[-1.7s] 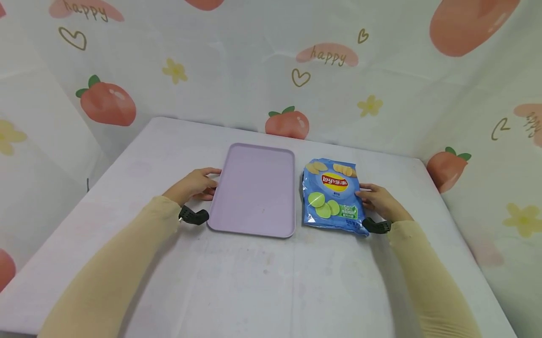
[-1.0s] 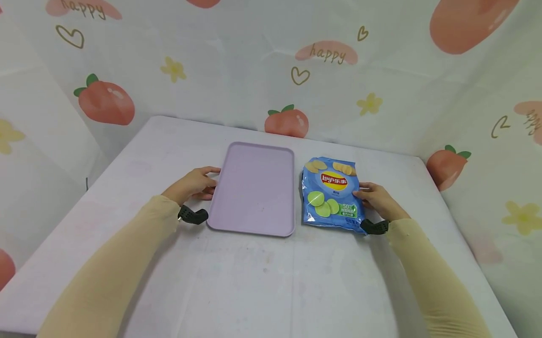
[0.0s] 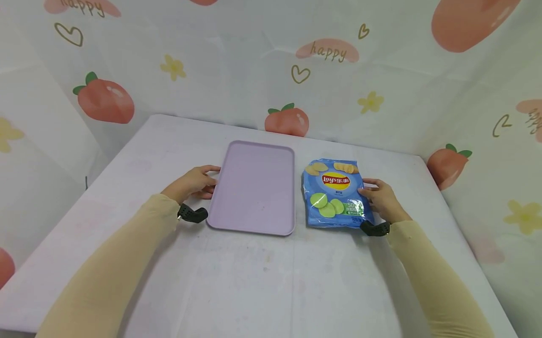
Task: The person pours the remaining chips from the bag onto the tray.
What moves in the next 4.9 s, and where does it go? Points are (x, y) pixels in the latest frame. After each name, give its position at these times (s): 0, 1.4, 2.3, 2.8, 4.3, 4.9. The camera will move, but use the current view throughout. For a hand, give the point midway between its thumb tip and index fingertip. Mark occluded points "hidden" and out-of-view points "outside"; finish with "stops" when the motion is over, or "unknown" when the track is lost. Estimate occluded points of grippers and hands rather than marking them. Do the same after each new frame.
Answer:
blue Lay's chip bag: (335, 193) (334, 192) (339, 193) (339, 193) (338, 183) (325, 178)
right hand: (361, 185) (354, 182) (360, 183) (360, 183) (362, 172) (348, 164)

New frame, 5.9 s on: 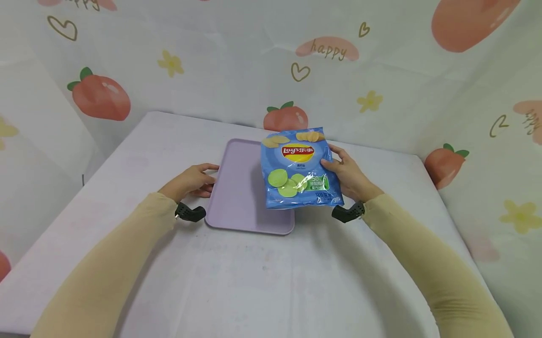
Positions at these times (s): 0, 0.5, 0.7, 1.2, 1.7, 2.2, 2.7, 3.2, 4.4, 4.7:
right hand: (323, 151) (319, 152) (317, 152) (316, 153) (312, 158) (309, 163) (309, 167) (312, 164) (311, 158) (311, 156)

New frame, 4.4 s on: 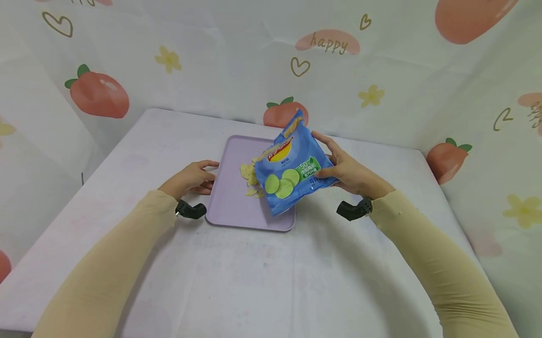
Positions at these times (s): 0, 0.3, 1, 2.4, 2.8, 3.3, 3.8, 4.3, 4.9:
blue Lay's chip bag: (294, 166) (293, 165) (293, 160) (292, 155) (290, 159) (291, 162) (292, 158) (302, 157) (321, 143)
right hand: (312, 154) (312, 152) (313, 148) (315, 144) (315, 148) (313, 150) (318, 145) (331, 145) (353, 140)

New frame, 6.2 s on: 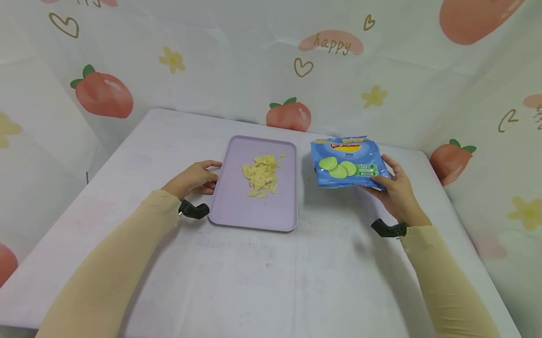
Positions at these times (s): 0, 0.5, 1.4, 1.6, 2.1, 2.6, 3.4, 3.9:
blue Lay's chip bag: (349, 162) (342, 174) (338, 178) stops
right hand: (377, 164) (369, 175) (364, 185) (364, 188) stops

